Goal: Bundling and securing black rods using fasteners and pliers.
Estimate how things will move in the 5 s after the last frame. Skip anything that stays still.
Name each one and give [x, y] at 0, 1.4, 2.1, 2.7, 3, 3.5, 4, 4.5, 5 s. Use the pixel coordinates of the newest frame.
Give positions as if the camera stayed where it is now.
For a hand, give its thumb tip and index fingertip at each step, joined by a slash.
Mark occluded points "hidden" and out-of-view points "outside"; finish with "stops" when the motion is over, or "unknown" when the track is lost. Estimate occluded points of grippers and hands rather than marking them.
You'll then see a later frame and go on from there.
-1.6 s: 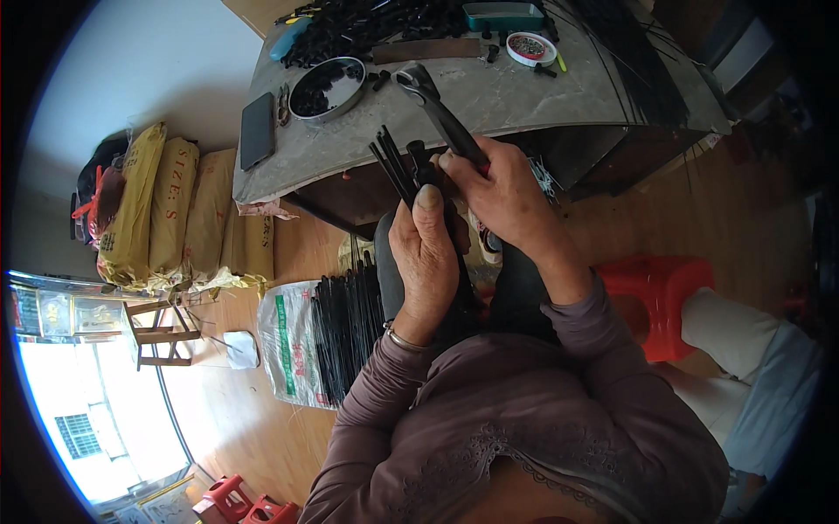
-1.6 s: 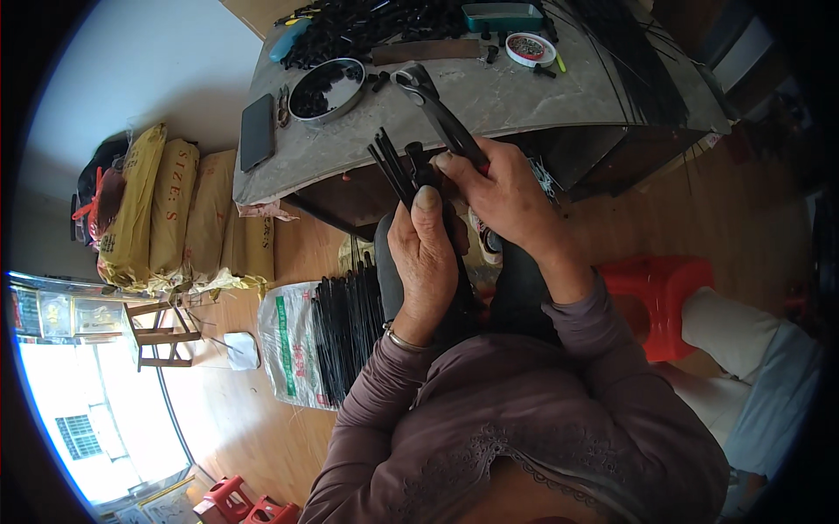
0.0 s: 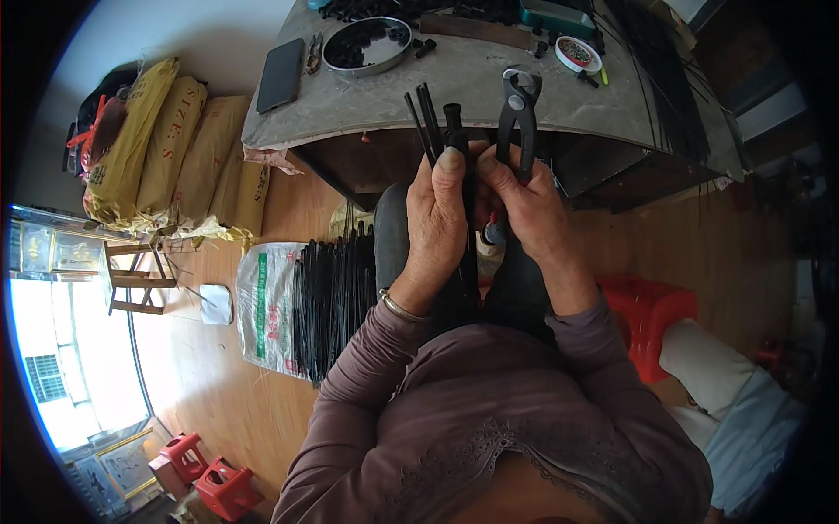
red-handled pliers: [515, 147] [502, 142] [506, 143] [505, 153] [503, 150] [494, 133] [525, 236] [551, 247] [525, 226]
left hand: [444, 148]/[482, 149] [438, 146]/[472, 148] [442, 147]/[474, 150] [438, 144]/[481, 155] [429, 144]/[480, 156] [430, 142]/[480, 169] [428, 140]/[482, 175] [443, 146]/[502, 188] [418, 146]/[481, 191]
right hand: [482, 159]/[476, 171] [473, 162]/[469, 172] [475, 161]/[470, 171] [475, 165]/[471, 166] [476, 167]/[479, 162] [469, 166]/[486, 168] [519, 262]/[512, 264] [547, 267]/[523, 270] [536, 253]/[544, 256]

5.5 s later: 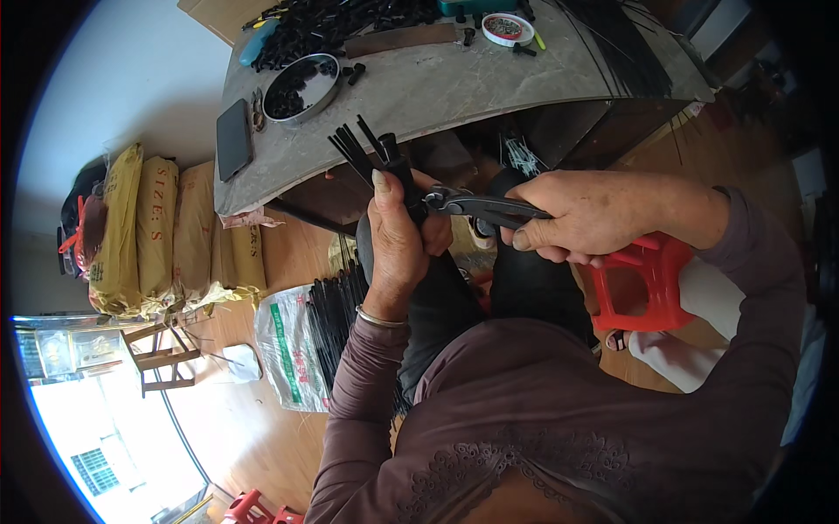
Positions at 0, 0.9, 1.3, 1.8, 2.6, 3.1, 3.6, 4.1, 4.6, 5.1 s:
red-handled pliers: [509, 214] [453, 77] stops
bundle of black rods: [397, 187] [317, 164] [479, 214] [522, 200] [452, 215] [462, 210] [462, 214] [456, 205] [462, 206] [467, 196]
thin metal wire: hidden hidden hidden [519, 178] [437, 171] [458, 162] [457, 165] [459, 180] [460, 177] [436, 156]
left hand: [369, 171]/[440, 192] [281, 108]/[294, 133] [285, 186]/[315, 187] [541, 204]/[528, 176] [409, 172]/[428, 177] [418, 163]/[449, 172] [418, 159]/[450, 166] [427, 161]/[456, 164] [425, 158]/[447, 167] [461, 165]/[460, 168]
right hand: [525, 242]/[533, 245] [438, 98]/[450, 72] [547, 211]/[524, 194] [481, 215]/[482, 202] [449, 201]/[458, 189] [479, 134]/[461, 151] [457, 185]/[452, 190] [456, 192]/[458, 174] [462, 185]/[461, 167] [471, 154]/[473, 155]

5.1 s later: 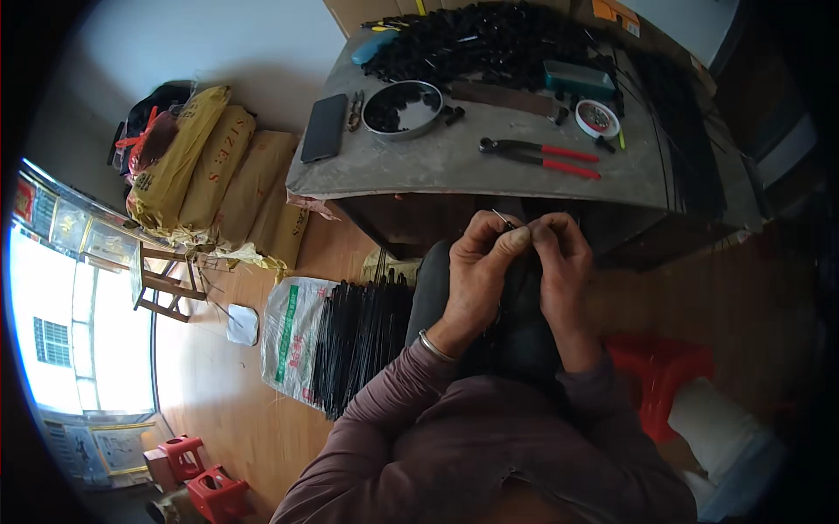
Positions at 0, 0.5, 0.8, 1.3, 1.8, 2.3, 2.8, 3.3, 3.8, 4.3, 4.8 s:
bundle of black rods: [518, 262] [490, 267] [489, 249] [495, 251] [502, 267] [505, 265] [508, 264] [515, 263] [514, 265] [509, 260] [502, 257]
black plastic cap: hidden hidden hidden [455, 113] [491, 202] [499, 199] [505, 200] [508, 199] [503, 199] [515, 228] [502, 194]
thin metal wire: [505, 219] [495, 216] [520, 201] [473, 204] [496, 210] [503, 208] [502, 205] hidden hidden hidden hidden
left hand: [523, 234]/[521, 236] [464, 177]/[466, 175] [397, 112]/[389, 104] [441, 119]/[445, 114] [475, 189]/[496, 189] [487, 189]/[497, 190] [491, 185]/[499, 187] [504, 205]/[506, 185] [500, 207]/[499, 186] [515, 232]/[532, 218] [508, 205]/[498, 188]
right hand: [533, 227]/[535, 228] [500, 243]/[500, 235] [495, 238]/[495, 230] [491, 229]/[488, 218] [491, 236]/[487, 232] [491, 239]/[491, 235] [489, 236]/[494, 235] [495, 227]/[496, 230] [502, 226]/[500, 233] [506, 248]/[504, 249] [496, 229]/[508, 237]

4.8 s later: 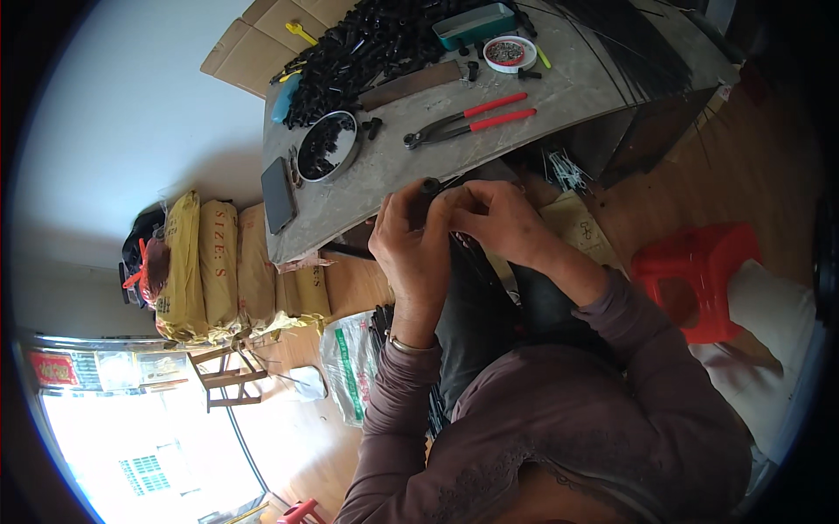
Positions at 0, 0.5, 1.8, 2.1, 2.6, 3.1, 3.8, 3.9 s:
red-handled pliers: [467, 122] [467, 122] [467, 122] [467, 122] [467, 122] [462, 124] [495, 205] [496, 202]
bundle of black rods: [461, 246] [437, 244] [440, 263] [419, 262] [397, 269] [406, 272] [425, 257] [426, 257]
black plastic cap: [430, 189] [410, 212] [411, 235] [385, 236] [386, 258] [398, 264] [410, 245] [412, 244]
thin metal wire: hidden [434, 209] [434, 226] [409, 235] [401, 253] [414, 255] [422, 243] [423, 243]
left hand: [439, 197]/[424, 185] [423, 221]/[416, 206] [435, 243]/[437, 232] [385, 232]/[413, 225] [345, 255]/[409, 253] [364, 258]/[419, 251] [371, 237]/[428, 234] [372, 237]/[430, 234]
right hand: [443, 222]/[462, 223] [451, 229]/[446, 224] [449, 249]/[455, 253] [443, 248]/[443, 238] [405, 246]/[411, 231] [470, 134]/[478, 123] [516, 201]/[503, 185] [522, 199]/[504, 186]

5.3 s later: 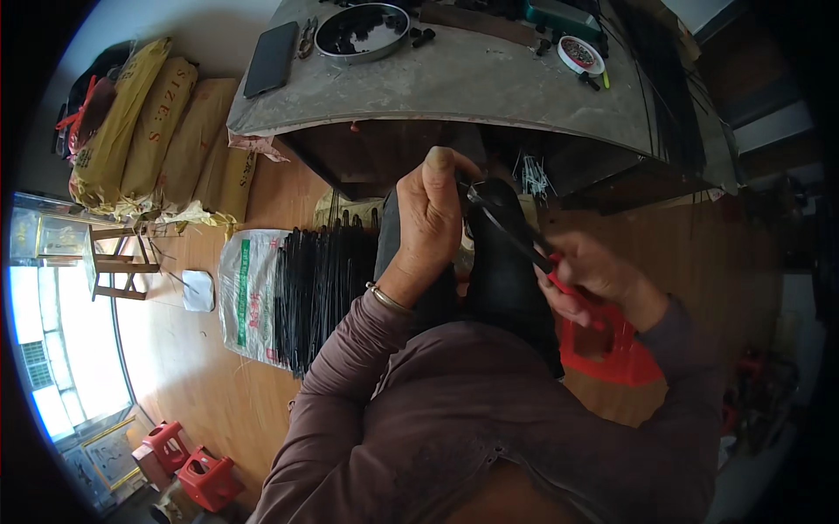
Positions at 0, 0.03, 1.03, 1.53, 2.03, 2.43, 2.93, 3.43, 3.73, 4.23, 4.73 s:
red-handled pliers: [535, 254] [540, 251] [527, 238] [526, 242] [526, 231] [591, 59] [575, 40] [574, 41] [573, 43] [576, 45] [584, 36]
bundle of black rods: [459, 203] [460, 202] [448, 198] [458, 203] [458, 192] [431, 179] [421, 169] [423, 173] [428, 177] [431, 179] [432, 187]
black plastic cap: [459, 187] [460, 185] [446, 185] [459, 189] [458, 177] [428, 170] [419, 162] [420, 166] [426, 168] stops
left hand: [429, 143]/[474, 182] [431, 144]/[475, 183] [418, 139]/[466, 182] [431, 138]/[475, 184] [432, 133]/[476, 180] [396, 135]/[447, 175] [390, 130]/[444, 166] [395, 131]/[443, 170] [400, 133]/[447, 173] [404, 135]/[449, 174] [398, 150]/[458, 168]
right hand: [553, 264]/[537, 272] [559, 277]/[541, 281] [513, 259]/[510, 274] [517, 250]/[518, 277] [509, 244]/[523, 256] [584, 67]/[590, 59] [574, 48]/[581, 46] [571, 51]/[581, 47] [569, 56]/[579, 54] [581, 60]/[586, 56] [572, 45]/[578, 61]

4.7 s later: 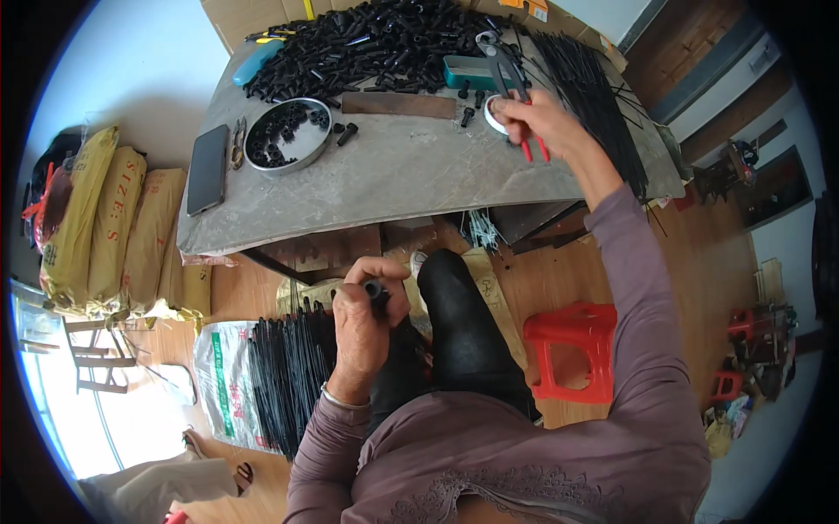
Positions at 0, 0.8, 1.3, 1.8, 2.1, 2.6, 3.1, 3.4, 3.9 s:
red-handled pliers: [513, 94] [364, 241] [363, 244] [366, 242] [367, 242] [367, 253] [375, 300] [421, 334] [442, 329]
bundle of black rods: [379, 304] [358, 332] [357, 334] [358, 336] [359, 335] [362, 336] [344, 326] [342, 324] [365, 329]
black plastic cap: [374, 288] [332, 289] [331, 289] [334, 289] [336, 288] [336, 287] [323, 297] [326, 299] [352, 310]
left hand: [341, 278]/[402, 276] [308, 293]/[344, 259] [308, 291]/[342, 257] [309, 291]/[344, 255] [307, 291]/[345, 254] [313, 289]/[348, 259] [283, 282]/[344, 283] [284, 281]/[354, 288] [315, 284]/[384, 301]
right hand: [501, 107]/[509, 122] [342, 275]/[351, 286] [342, 278]/[346, 283] [344, 273]/[350, 281] [345, 274]/[348, 281] [336, 285]/[345, 285] [366, 338]/[348, 317] [423, 359]/[402, 344] [439, 354]/[449, 354]

